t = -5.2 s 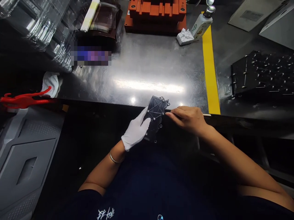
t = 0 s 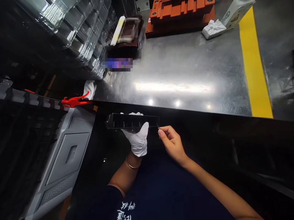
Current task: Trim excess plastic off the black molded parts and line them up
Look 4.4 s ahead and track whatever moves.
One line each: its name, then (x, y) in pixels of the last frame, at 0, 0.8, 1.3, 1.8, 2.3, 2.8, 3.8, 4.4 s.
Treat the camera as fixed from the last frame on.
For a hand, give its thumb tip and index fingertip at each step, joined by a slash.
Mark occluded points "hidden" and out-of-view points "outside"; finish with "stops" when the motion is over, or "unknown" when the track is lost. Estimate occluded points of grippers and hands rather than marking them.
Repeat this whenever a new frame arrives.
black molded plastic part: (133, 122) (133, 121) (132, 120) (147, 123) (158, 134) (153, 145) (161, 144) (165, 133)
slim trimming knife: (162, 131) (165, 134) (169, 134) (172, 149) (181, 130) (193, 134) (188, 131) (190, 136)
right hand: (159, 131)/(158, 133) (163, 135)/(161, 133) (166, 130)/(163, 130) (166, 151)/(161, 148) (173, 127)/(171, 127) (186, 139)/(182, 137) (184, 130)/(179, 132) (181, 140)/(184, 135)

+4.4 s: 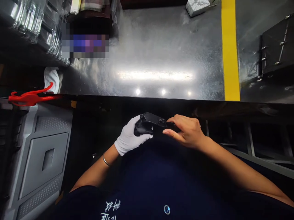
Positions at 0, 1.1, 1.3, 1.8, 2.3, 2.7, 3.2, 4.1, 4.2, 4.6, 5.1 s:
black molded plastic part: (150, 125) (151, 129) (148, 132) (153, 141) (150, 136) (145, 138) (147, 137) (138, 122) (139, 122) (144, 127) (146, 133)
slim trimming knife: (173, 125) (178, 129) (176, 129) (175, 129) (169, 134) (170, 130) (168, 131) (159, 128) (163, 125) (166, 127) (168, 119)
left hand: (150, 135)/(142, 115) (151, 139)/(145, 124) (146, 136)/(143, 127) (147, 141)/(149, 136) (148, 142)/(149, 127) (146, 136)/(149, 128) (148, 135)/(151, 127) (141, 122)/(143, 120) (141, 121)/(144, 119) (144, 124)/(150, 122) (147, 129)/(151, 128)
right hand: (164, 130)/(167, 125) (165, 136)/(175, 137) (171, 129)/(171, 132) (167, 128)/(170, 134) (167, 145)/(170, 139) (158, 145)/(167, 136) (159, 143)/(167, 135) (154, 126)/(153, 125) (158, 121)/(154, 121) (159, 124)/(155, 122) (165, 121)/(166, 123)

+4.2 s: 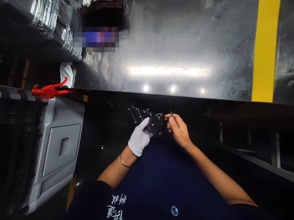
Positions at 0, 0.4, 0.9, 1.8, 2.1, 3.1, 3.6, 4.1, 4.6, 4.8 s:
black molded plastic part: (147, 120) (152, 125) (153, 131) (148, 125) (149, 127) (149, 128) (159, 118) (151, 122) (152, 123) (149, 124)
slim trimming knife: (172, 124) (175, 127) (179, 119) (174, 140) (174, 135) (187, 129) (192, 120) (187, 125) (189, 129) (204, 120)
left hand: (149, 119)/(152, 117) (152, 122)/(158, 121) (154, 127)/(159, 127) (153, 136)/(155, 125) (154, 129)/(155, 127) (146, 123)/(156, 127) (149, 131)/(153, 126) (153, 121)/(156, 118) (157, 126)/(156, 120) (156, 132)/(154, 128)
right hand: (167, 120)/(163, 119) (168, 123)/(164, 121) (175, 120)/(176, 123) (170, 152)/(173, 148) (166, 144)/(176, 142) (173, 136)/(173, 131) (175, 121)/(177, 114) (172, 121)/(172, 126) (176, 127)/(176, 131) (186, 117)/(190, 120)

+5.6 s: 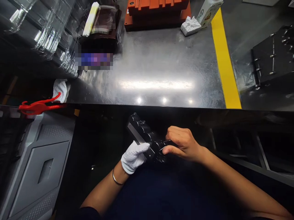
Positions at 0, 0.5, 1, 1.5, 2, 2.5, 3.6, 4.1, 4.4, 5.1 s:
black molded plastic part: (147, 137) (150, 138) (153, 142) (149, 135) (147, 132) (148, 135) (149, 141) (145, 135) (147, 136) (132, 132)
slim trimming knife: (170, 142) (174, 131) (180, 131) (176, 126) (169, 133) (171, 135) (171, 123) (169, 135) (169, 129) (169, 141)
left hand: (149, 144)/(152, 137) (149, 135)/(152, 134) (151, 138)/(153, 137) (143, 133)/(145, 129) (148, 135)/(150, 130) (146, 134)/(150, 128) (149, 141)/(151, 139) (147, 136)/(151, 128) (148, 138)/(149, 135) (148, 141)/(146, 136)
right hand: (163, 151)/(172, 147) (171, 131)/(171, 136) (171, 139)/(178, 143) (175, 124)/(167, 131) (163, 132)/(160, 136) (168, 135)/(161, 135) (169, 123)/(164, 127) (166, 137)/(160, 139) (168, 126)/(163, 128) (164, 140)/(166, 151)

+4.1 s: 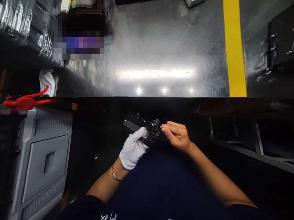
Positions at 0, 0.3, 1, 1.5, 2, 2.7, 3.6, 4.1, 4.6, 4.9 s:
black molded plastic part: (142, 128) (142, 129) (127, 126) (133, 125) (132, 127) (141, 129) (148, 131) (149, 123) (149, 143) (151, 145)
slim trimming knife: (165, 128) (166, 121) (165, 133) (170, 125) (170, 130) (181, 128) (181, 131) (169, 130) (168, 132) (166, 128)
left hand: (143, 129)/(147, 120) (145, 131)/(145, 128) (144, 134)/(142, 129) (144, 127)/(143, 126) (144, 128)/(145, 124) (149, 131)/(152, 128) (150, 131)/(155, 132) (143, 123)/(144, 126) (150, 132)/(146, 138) (149, 134)/(145, 139)
right hand: (162, 129)/(156, 131) (165, 118)/(160, 120) (161, 133)/(163, 143) (162, 124)/(161, 123) (160, 127)/(159, 130) (163, 150)/(171, 136) (163, 149)/(176, 142) (152, 131)/(155, 115) (155, 130)/(153, 132) (162, 124)/(158, 129)

